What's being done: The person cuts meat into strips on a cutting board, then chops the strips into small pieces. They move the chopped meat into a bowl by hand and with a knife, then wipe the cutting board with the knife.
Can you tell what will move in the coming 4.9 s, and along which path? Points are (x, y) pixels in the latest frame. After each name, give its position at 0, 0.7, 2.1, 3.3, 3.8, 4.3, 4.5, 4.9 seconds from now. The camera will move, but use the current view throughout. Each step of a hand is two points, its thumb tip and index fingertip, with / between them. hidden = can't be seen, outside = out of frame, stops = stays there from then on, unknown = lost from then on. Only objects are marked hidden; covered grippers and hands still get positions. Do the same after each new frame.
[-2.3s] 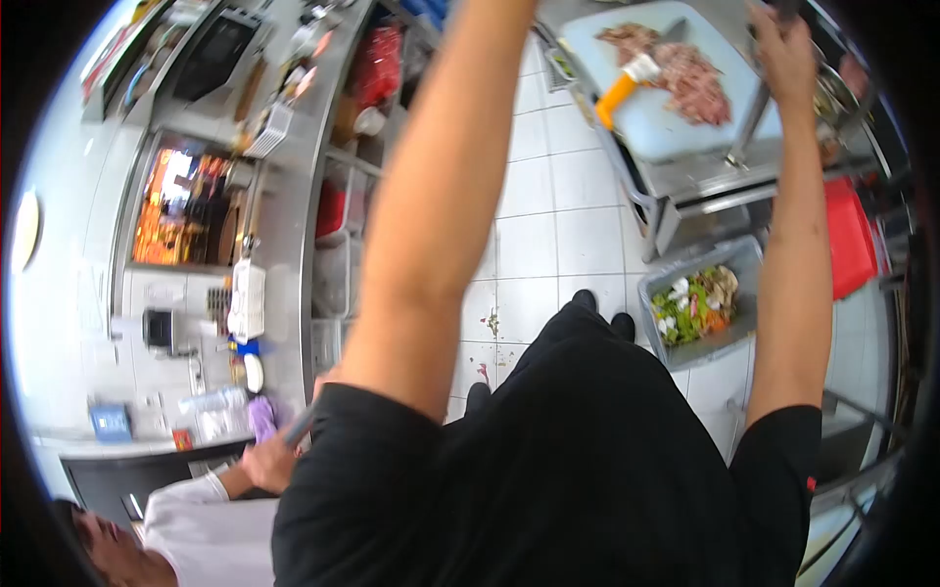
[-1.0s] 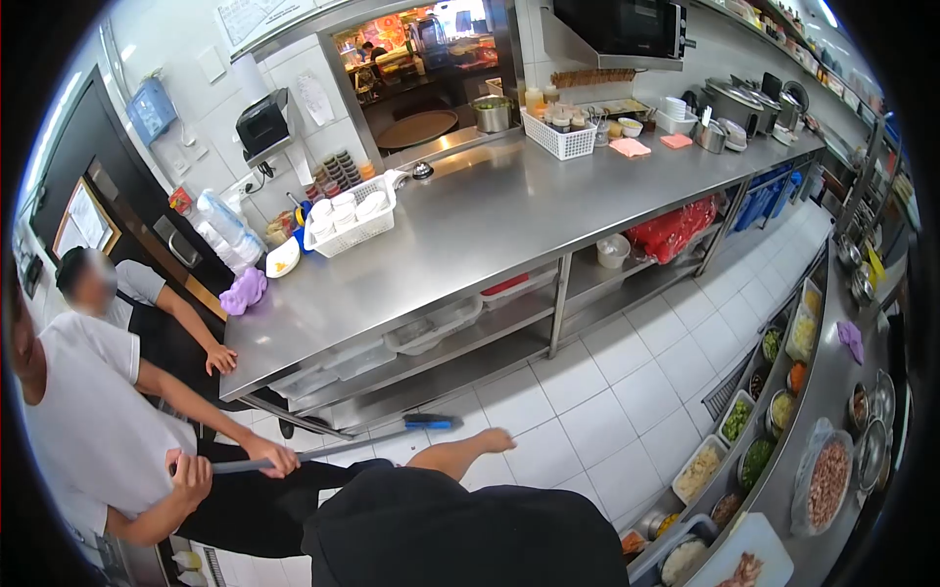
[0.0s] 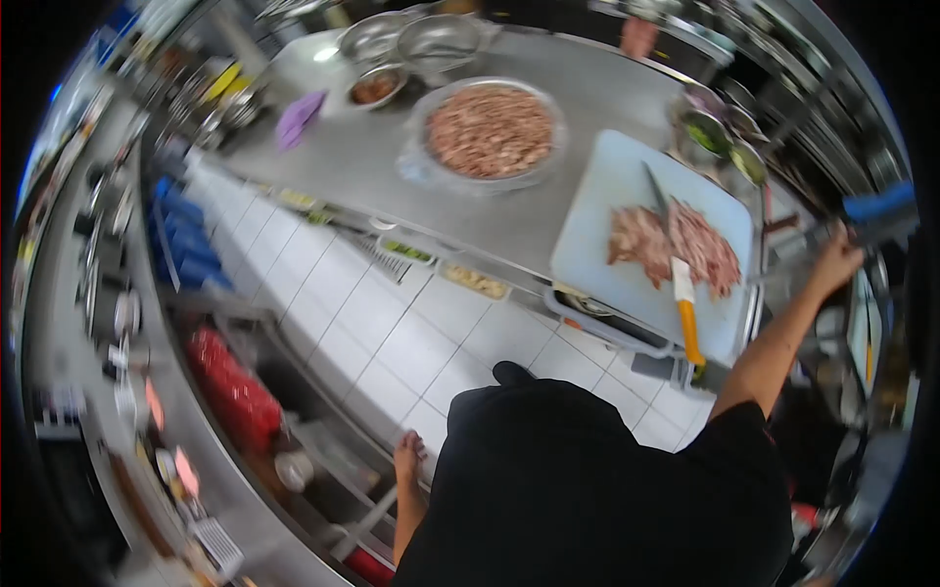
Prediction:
yellow-handled knife: (680, 270) (680, 275) (688, 261) (685, 269) (671, 270) (671, 250) (679, 276) (670, 275)
slab of meat: (639, 241) (639, 241) (652, 250) (657, 256) stops
left hand: (410, 431)/(414, 429) (365, 358)/(366, 356) (649, 248)/(663, 243) (649, 246)/(664, 237) (647, 248)/(656, 242) (648, 248)/(653, 242) (648, 246)/(656, 237) (644, 243)/(651, 234)
right hand: (837, 220)/(844, 229) (679, 313)/(711, 290) (691, 274)/(700, 273) (679, 277)/(692, 276) (672, 281)/(684, 281) (671, 266)/(683, 267) (675, 287)/(687, 288) (670, 283)/(682, 285)

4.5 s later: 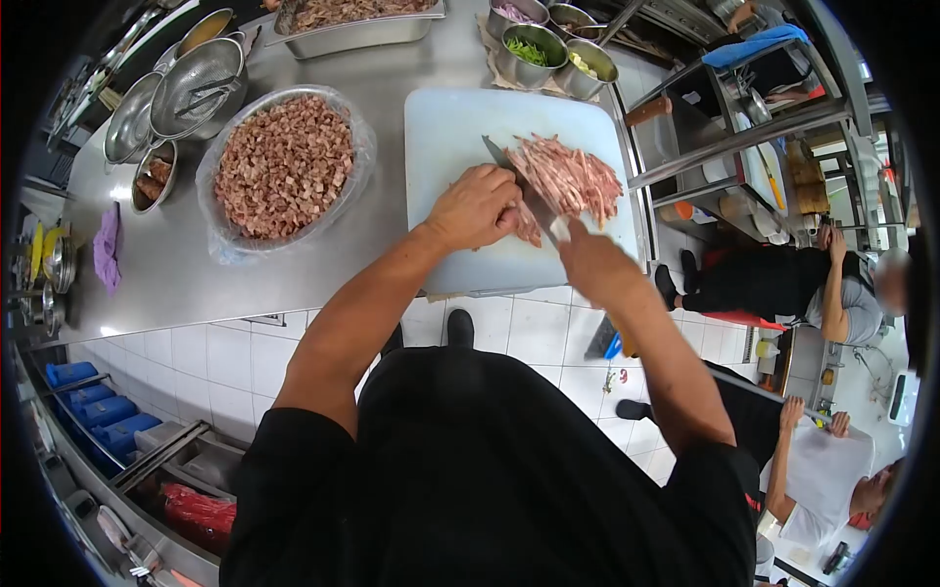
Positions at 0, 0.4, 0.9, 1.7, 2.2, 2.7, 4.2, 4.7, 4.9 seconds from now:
yellow-handled knife: (557, 227) (545, 229) (529, 215) (527, 216) (526, 192) (531, 219) (516, 222) (495, 216) (502, 206)
slab of meat: (523, 222) (519, 221) (511, 219) (510, 218) (509, 216) (501, 218) (482, 220) (475, 222) (473, 219)
left hand: (509, 212)/(514, 199) (502, 211)/(508, 198) (493, 212)/(503, 199) (491, 214)/(501, 202) (487, 212)/(495, 200) (485, 211)/(495, 202) (472, 216)/(475, 203) (465, 219)/(468, 204) (462, 215)/(465, 204)
right hand: (557, 245)/(570, 236) (550, 242)/(563, 234) (534, 232)/(548, 224) (532, 232)/(544, 217) (528, 217)/(541, 207) (525, 234)/(541, 222) (517, 237)/(530, 230) (502, 234)/(516, 221) (503, 228)/(519, 223)

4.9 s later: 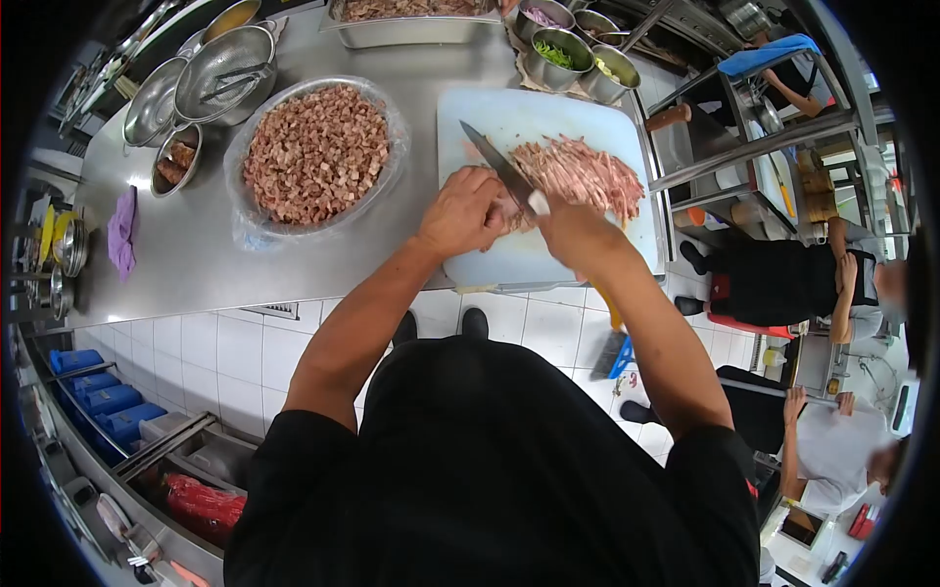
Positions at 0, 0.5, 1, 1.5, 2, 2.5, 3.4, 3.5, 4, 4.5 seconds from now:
yellow-handled knife: (536, 201) (526, 222) (514, 198) (538, 227) (565, 219) (560, 222) (549, 221) (548, 206) (558, 227) (541, 225)
slab of meat: (505, 214) (501, 218) (499, 218) (485, 223) (496, 224) (507, 227) (529, 229) stops
left hand: (496, 209)/(499, 198) (493, 217)/(498, 203) (490, 217)/(495, 205) (462, 230)/(472, 205) (478, 214)/(481, 193) (491, 236)/(500, 215) (521, 222)/(524, 212) (520, 223)/(522, 213) (520, 221)/(520, 215) (514, 221)/(513, 220)
right hand: (537, 223)/(551, 218) (533, 234)/(545, 226) (519, 225)/(534, 214) (541, 236)/(550, 222) (567, 232)/(578, 219) (565, 240)/(576, 227) (555, 238)/(567, 228) (555, 227)/(566, 216) (557, 240)/(569, 230) (548, 243)/(561, 236)

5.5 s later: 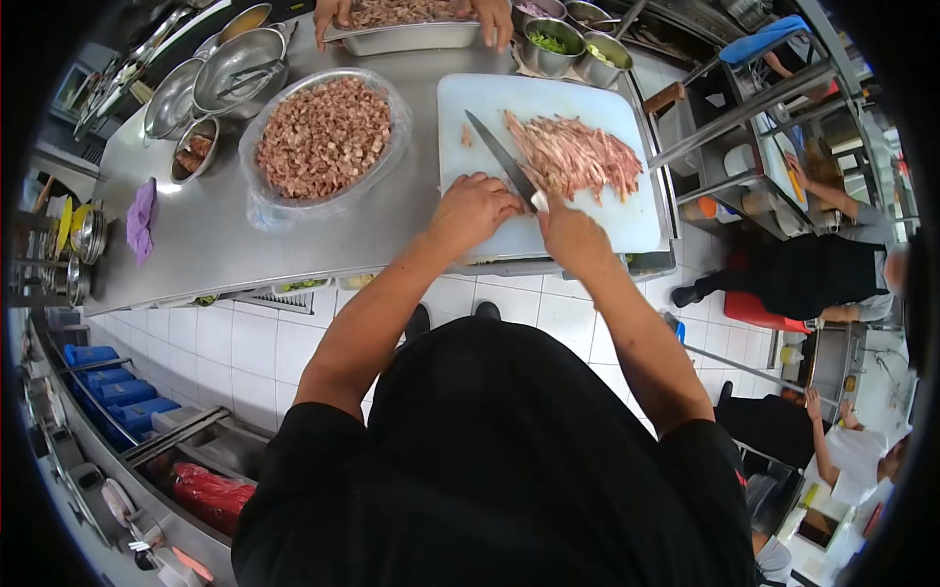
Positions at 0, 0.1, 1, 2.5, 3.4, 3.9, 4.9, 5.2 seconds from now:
yellow-handled knife: (538, 200) (540, 194) (587, 189) (574, 226) (537, 229) (603, 226) (687, 213) (658, 180)
pile of meat strips: (577, 157) (577, 157) (577, 157) (564, 150) (562, 175) (563, 152) (529, 168) (533, 170)
left hand: (510, 212)/(511, 207) (510, 212)/(510, 207) (469, 142)/(473, 130) (641, 179)/(643, 179) (650, 215)/(657, 209) (613, 160)/(609, 162) (558, 128)/(549, 114) (557, 142)/(545, 136)
right hand: (545, 218)/(557, 213) (546, 215)/(558, 210) (586, 201)/(596, 204) (579, 254)/(574, 233) (533, 251)/(541, 242) (600, 242)/(609, 233) (693, 229)/(700, 231) (659, 198)/(664, 193)

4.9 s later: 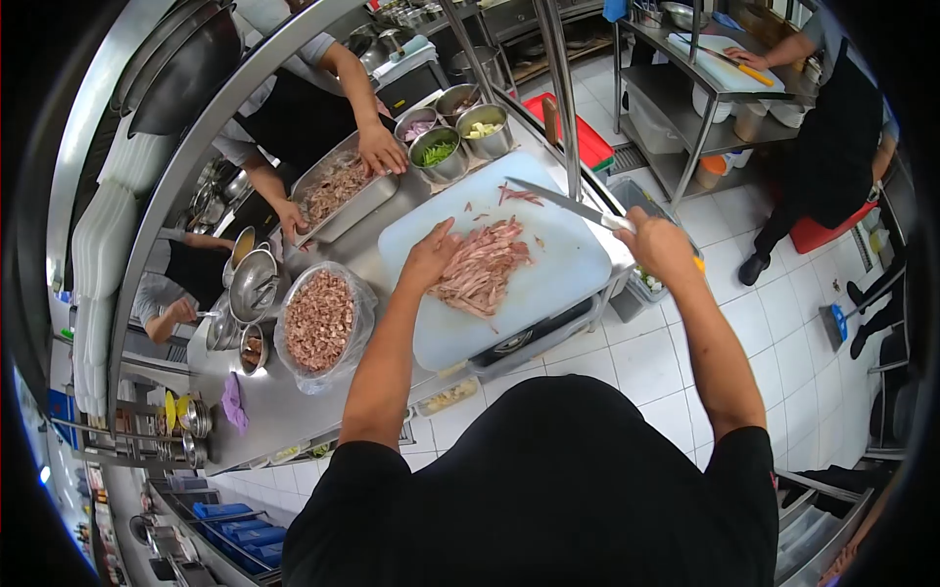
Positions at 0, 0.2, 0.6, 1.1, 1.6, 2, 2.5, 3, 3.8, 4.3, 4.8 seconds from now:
yellow-handled knife: (607, 222) (570, 209) (504, 231) (584, 233) (580, 228) stops
left hand: (454, 234)/(451, 222) (459, 246)/(460, 241) (371, 241)/(384, 237) (477, 337)/(478, 265) (519, 273)/(490, 213) (485, 301)/(471, 233) (526, 249)/(488, 207) (532, 278)/(501, 215) (547, 250)/(525, 213) (539, 269)/(525, 218) (515, 270)/(486, 212)
right hand: (620, 233)/(635, 226) (580, 225)/(586, 215) (526, 234)/(520, 219) (596, 247)/(605, 239) (596, 240)/(600, 234) (601, 240)/(599, 237) (596, 239)/(596, 237) stops

